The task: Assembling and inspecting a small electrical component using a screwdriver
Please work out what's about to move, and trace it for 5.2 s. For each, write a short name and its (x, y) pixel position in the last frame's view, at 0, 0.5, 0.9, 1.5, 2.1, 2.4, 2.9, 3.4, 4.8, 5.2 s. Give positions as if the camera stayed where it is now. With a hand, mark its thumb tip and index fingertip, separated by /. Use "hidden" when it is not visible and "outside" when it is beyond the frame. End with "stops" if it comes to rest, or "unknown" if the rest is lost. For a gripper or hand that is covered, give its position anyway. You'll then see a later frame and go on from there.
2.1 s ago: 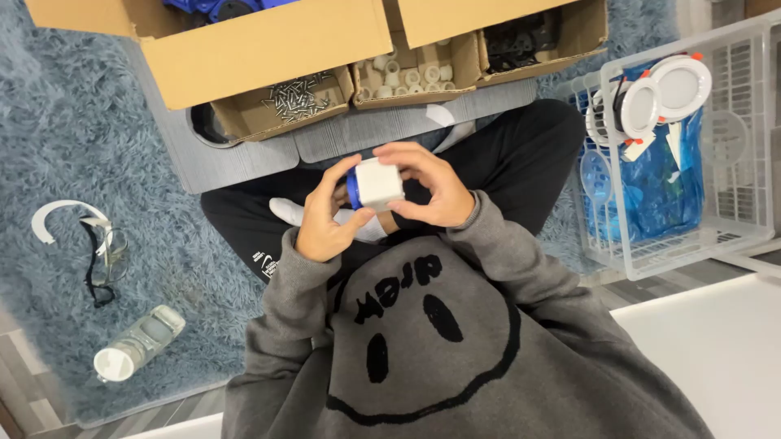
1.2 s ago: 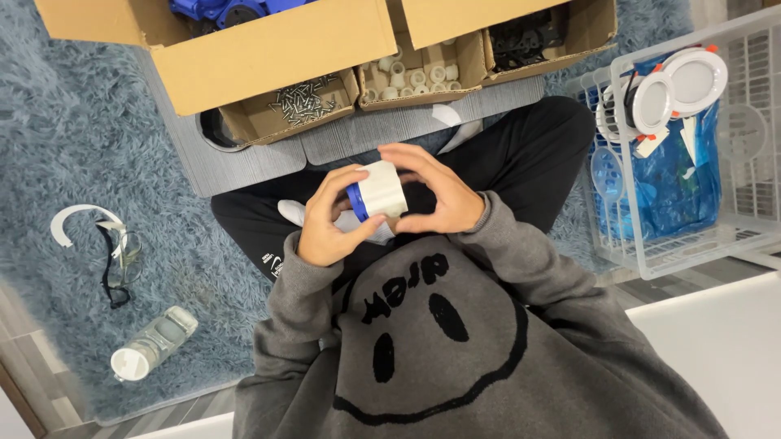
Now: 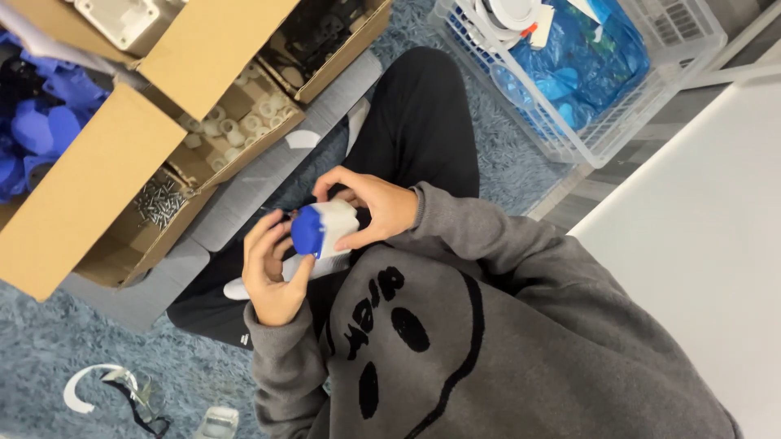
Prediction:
assembled white socket with blue cap: (323, 228) (334, 231) (346, 223) (592, 75) (588, 129) (577, 134) stops
black rubber gasket: hidden hidden hidden hidden hidden hidden hidden hidden (300, 45) (296, 166)
left hand: (315, 251)/(279, 225) (311, 247)/(321, 216) (349, 245)/(321, 224) (347, 239)/(340, 219) (343, 240)/(337, 223) (246, 257)/(235, 236) outside unknown
right hand: (336, 248)/(315, 196) (344, 259)/(320, 205) (355, 236)/(332, 202) (583, 98)/(587, 69) (573, 141)/(577, 124) (577, 105)/(582, 88) (449, 31)/(445, 15) (287, 48)/(307, 42) (321, 49)/(311, 44) (309, 153)/(309, 148)

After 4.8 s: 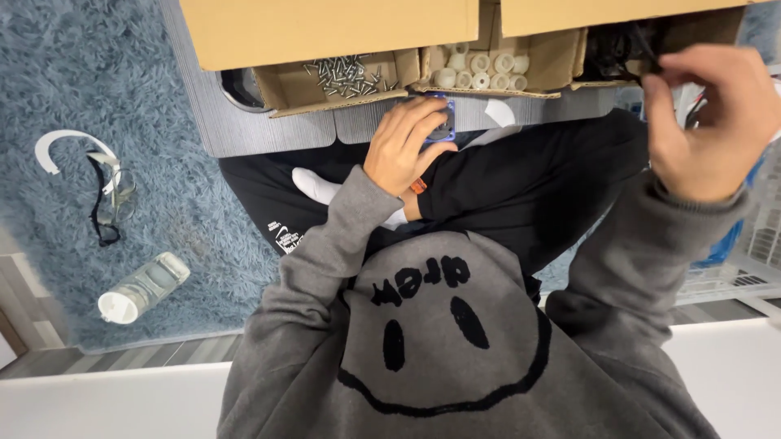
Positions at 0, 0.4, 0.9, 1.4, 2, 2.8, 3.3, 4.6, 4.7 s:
blue socket cap with black core: (439, 118) (444, 116) (444, 116) (445, 115) (446, 120) (452, 120) (451, 120) (440, 159) (436, 166)
black rubber gasket: (646, 51) (528, 140) (458, 149) (447, 120) (446, 121) (452, 123) (452, 124) (441, 165) (437, 170)
left hand: (458, 144)/(442, 116) (449, 151)/(424, 113) (436, 162)/(445, 157) (432, 143)/(440, 138) (426, 136)/(437, 133) (434, 143)/(439, 141) (451, 137)/(432, 101) (437, 190)/(419, 141) (413, 169)/(415, 150)
right hand: (654, 69)/(664, 61) (555, 141)/(560, 137) (473, 134)/(475, 132) (465, 130)/(465, 130) (462, 122)/(460, 122) (474, 129)/(464, 135) (480, 115)/(474, 105) (464, 159)/(465, 146) (460, 162)/(460, 150)

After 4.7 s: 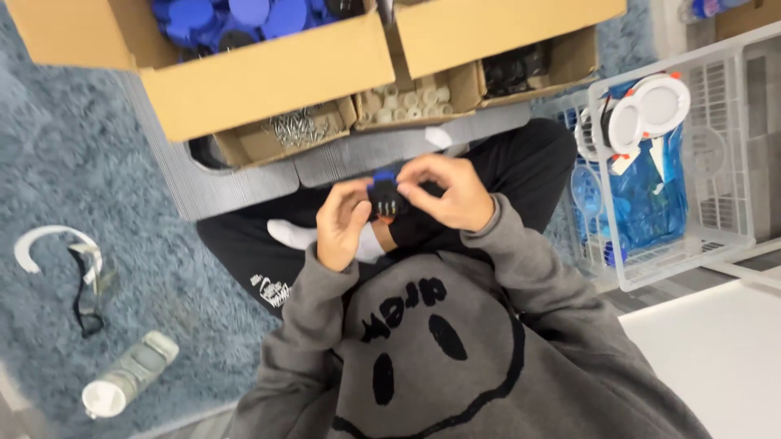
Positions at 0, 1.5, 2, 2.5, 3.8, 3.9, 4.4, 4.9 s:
blue socket cap with black core: (386, 195) (333, 210) (373, 211) (400, 202) (347, 215) (345, 214) (338, 216) (346, 219)
black rubber gasket: (386, 198) (336, 210) hidden hidden hidden hidden hidden hidden
white socket housing: hidden (525, 19) (416, 190) (416, 187) (352, 191) (350, 189) (349, 196) (349, 196)
small white cable gland: hidden hidden hidden hidden hidden hidden (416, 177) (386, 201)
left hand: (366, 202)/(365, 185) (331, 223)/(313, 190) (400, 239)/(356, 194) (414, 222)/(391, 185) (356, 216)/(337, 183) (353, 216)/(334, 182) (341, 214)/(338, 181) (364, 218)/(347, 182)
right hand: (402, 186)/(399, 176) (480, 53)/outside (392, 200)/(417, 157) (379, 208)/(402, 164) (385, 114)/(406, 114) (386, 113)/(404, 114) (412, 174)/(417, 160) (384, 210)/(384, 194)

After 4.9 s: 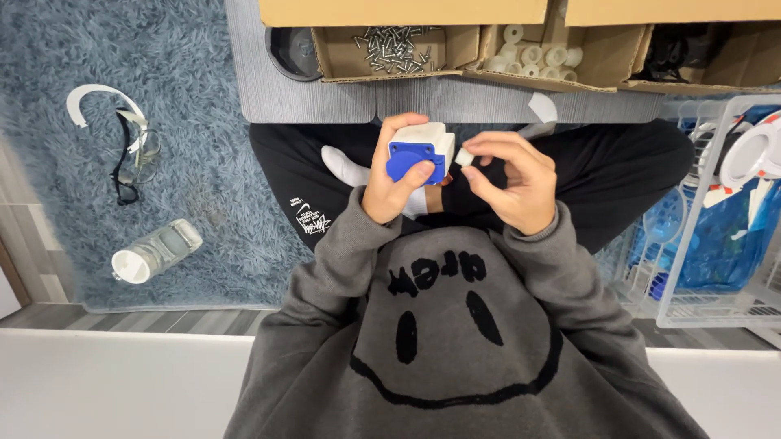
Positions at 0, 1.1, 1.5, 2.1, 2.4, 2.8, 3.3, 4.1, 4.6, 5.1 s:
blue socket cap with black core: (414, 163) (453, 191) (435, 161) (461, 124) (460, 116) (462, 109) (464, 108) (462, 116) stops
white socket housing: (426, 139) (450, 165) (440, 138) (450, 121) (448, 114) stops
orange-handled screwdriver: (444, 180) hidden hidden (481, 170) (600, 192) (535, 108) (454, 57) (628, 121) (627, 149) (625, 157)
small metal screw: hidden hidden hidden hidden hidden hidden hidden (424, 81) (434, 125) (451, 138)
left hand: (435, 168)/(427, 123) (476, 200)/(456, 138) (454, 167)/(440, 121) (470, 147)/(449, 89) (472, 145)/(442, 82) (476, 135)/(444, 85) (476, 134)/(447, 85) (437, 132)/(410, 94) (435, 127)/(438, 115) (430, 134)/(450, 128)
right hand: (459, 166)/(466, 148) (486, 150)/(474, 168) (441, 163)/(445, 158) (487, 181)/(484, 166) (648, 208)/(635, 183) (581, 137)/(652, 118) (488, 71)/(520, 58) (715, 128)/(748, 112) (709, 146)/(745, 126) (679, 154)/(747, 116)

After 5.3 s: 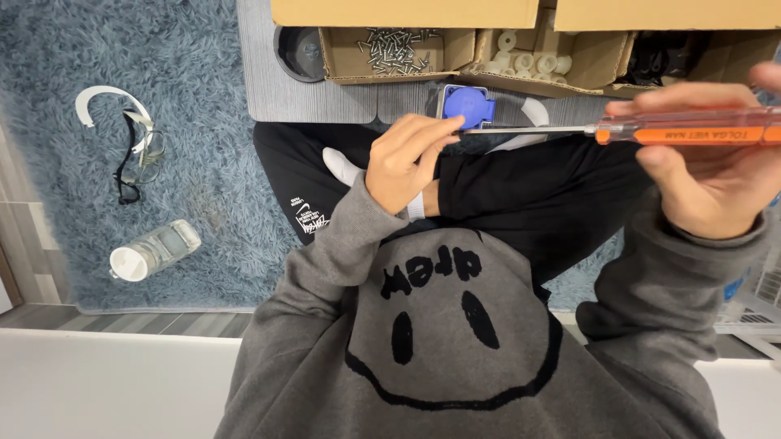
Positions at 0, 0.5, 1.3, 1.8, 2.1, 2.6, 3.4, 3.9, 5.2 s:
orange-handled screwdriver: (622, 129) (646, 48) (575, 36) (565, 50) (566, 36) (566, 43) (554, 48) (578, 44) (565, 65)
small metal screw: (469, 116) (501, 88) (505, 73) hidden hidden hidden hidden hidden hidden
left hand: (448, 131)/(461, 122) (488, 128)/(467, 107) stops
right hand: (651, 138)/(751, 69) (686, 41)/(680, 22) (556, 55)/outside (510, 79)/outside (558, 68)/outside (536, 69)/outside (524, 66)/outside (526, 37)/outside (581, 78)/outside

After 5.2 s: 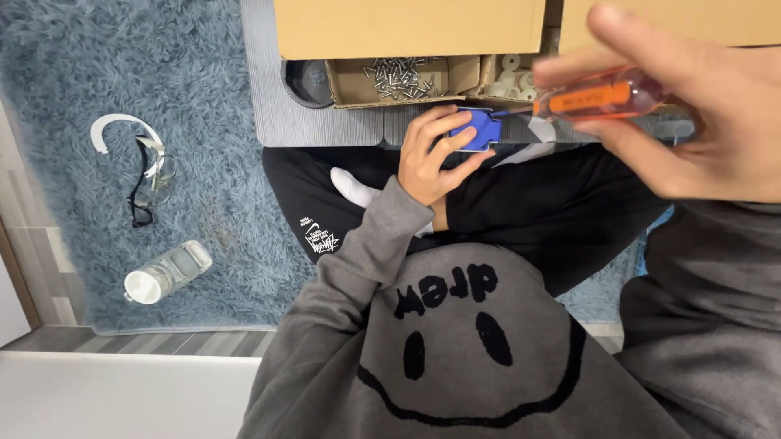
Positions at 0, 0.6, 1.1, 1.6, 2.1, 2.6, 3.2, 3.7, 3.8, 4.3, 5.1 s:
orange-handled screwdriver: (567, 102) (571, 99) (587, 99) (513, 88) (516, 86) (578, 127) (627, 140) (627, 151) (633, 154) (637, 161) (659, 151)
small metal screw: hidden hidden hidden hidden hidden (437, 76) (443, 103) (443, 128) (442, 131) (444, 136) hidden
left hand: (492, 149)/(471, 132) (494, 150)/(473, 132) (493, 150)/(472, 132) (493, 151)/(474, 131) (492, 151)/(474, 133) (493, 159)/(470, 133) (434, 129)/(423, 98) (442, 132)/(442, 117) (446, 135)/(438, 123) (445, 136)/(444, 130) (490, 163)/(484, 141)
right hand: (584, 113)/(603, 13) (576, 108)/(597, 24) (567, 99)/(659, 20) (514, 106)/(545, 94) (516, 104)/(549, 94) (601, 146)/(664, 144) (678, 157)/(740, 142) (683, 170)/(743, 149) (687, 172)/(749, 151) (703, 182)/(758, 162) (731, 153)/(719, 122)

